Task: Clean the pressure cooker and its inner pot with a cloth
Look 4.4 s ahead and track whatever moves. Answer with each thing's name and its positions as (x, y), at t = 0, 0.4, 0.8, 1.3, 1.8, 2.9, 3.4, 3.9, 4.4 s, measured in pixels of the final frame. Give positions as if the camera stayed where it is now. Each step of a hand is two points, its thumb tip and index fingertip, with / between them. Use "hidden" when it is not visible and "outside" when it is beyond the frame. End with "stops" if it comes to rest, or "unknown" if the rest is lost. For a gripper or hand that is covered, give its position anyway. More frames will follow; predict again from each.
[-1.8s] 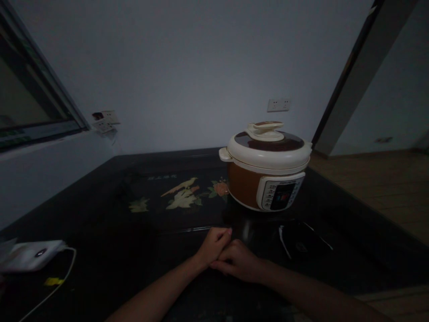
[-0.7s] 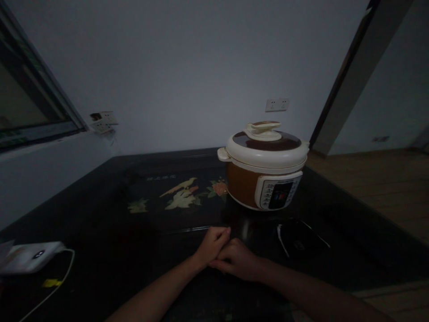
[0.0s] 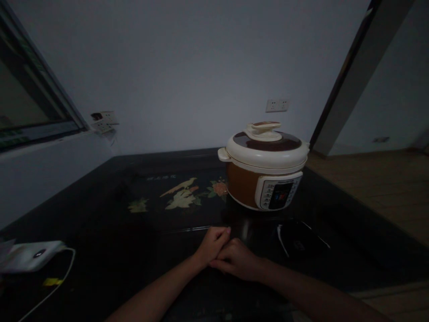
left hand: (233, 227)/(223, 243) (232, 227)/(223, 242) (232, 226)/(223, 242) (232, 227)/(223, 243) (232, 227)/(223, 243) (232, 226)/(222, 242) (231, 220)/(225, 237) (245, 237)/(238, 241) (257, 249)/(250, 248)
right hand: (209, 266)/(221, 274) (210, 266)/(221, 274) (209, 265)/(221, 273) (210, 266)/(222, 274) (210, 266)/(222, 274) (211, 264)/(221, 271) (227, 267)/(234, 268) (298, 221)/(293, 215) (291, 231)/(286, 216)

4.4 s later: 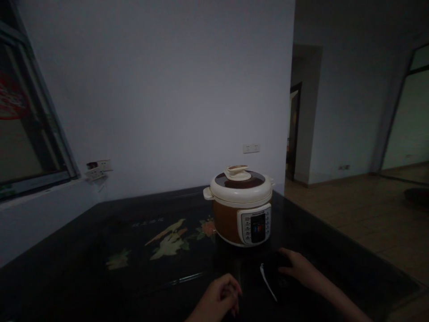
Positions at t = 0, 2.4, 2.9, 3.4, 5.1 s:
brown and cream pressure cooker: (241, 207) hidden (229, 201) (208, 205) (214, 209)

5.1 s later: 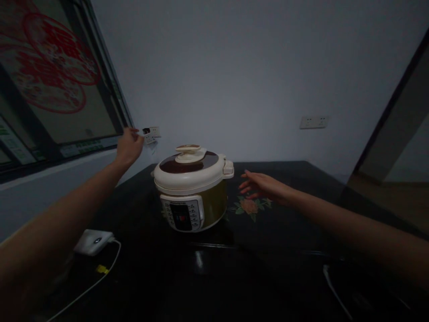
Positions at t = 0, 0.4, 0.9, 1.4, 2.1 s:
black cloth with white trim: (363, 292) (363, 292) (347, 283) (248, 265) (179, 257)
left hand: (142, 137)/(140, 132) (294, 233)/(300, 230) (338, 282)/(329, 267) (246, 243)/(241, 245) (174, 241)/(174, 243)
right hand: (244, 173)/(239, 180) (341, 245)/(335, 240) (356, 279)/(352, 272) (259, 264)/(250, 258) (191, 269)/(189, 245)

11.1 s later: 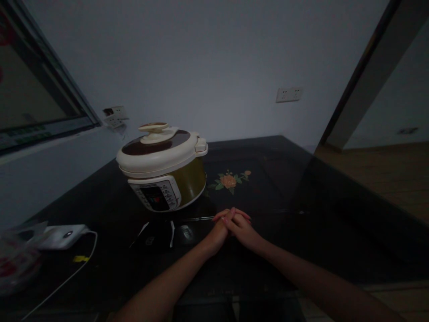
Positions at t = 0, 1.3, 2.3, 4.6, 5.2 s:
left hand: (236, 208)/(249, 219) (236, 207)/(249, 218) (236, 208)/(248, 220) (128, 153)/(126, 159) (126, 149)/(124, 161)
right hand: (220, 217)/(212, 220) (219, 217)/(212, 221) (220, 217)/(212, 221) (202, 135)/(199, 150) (202, 131)/(202, 149)

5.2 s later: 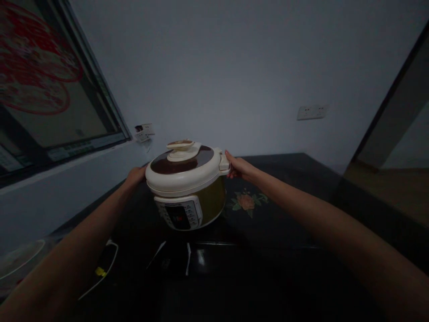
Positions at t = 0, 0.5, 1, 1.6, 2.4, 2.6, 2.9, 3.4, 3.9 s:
brown and cream pressure cooker: (186, 187) (200, 184) (207, 192) (212, 197) stops
black cloth with white trim: (170, 259) (170, 259) (170, 259) (170, 259) (170, 259) (170, 259) (170, 259) (170, 259) (147, 247)
left hand: (153, 165)/(150, 176) (154, 162)/(157, 170) (167, 171)/(168, 178) (174, 174)/(174, 182) (173, 175)/(174, 181) (174, 174)/(174, 181) (171, 171)/(174, 182) (140, 221)/(141, 223) (140, 239)/(143, 232)
right hand: (225, 151)/(224, 168) (245, 144)/(245, 161) (254, 148)/(253, 164) (259, 156)/(259, 170) (259, 157)/(260, 172) unknown

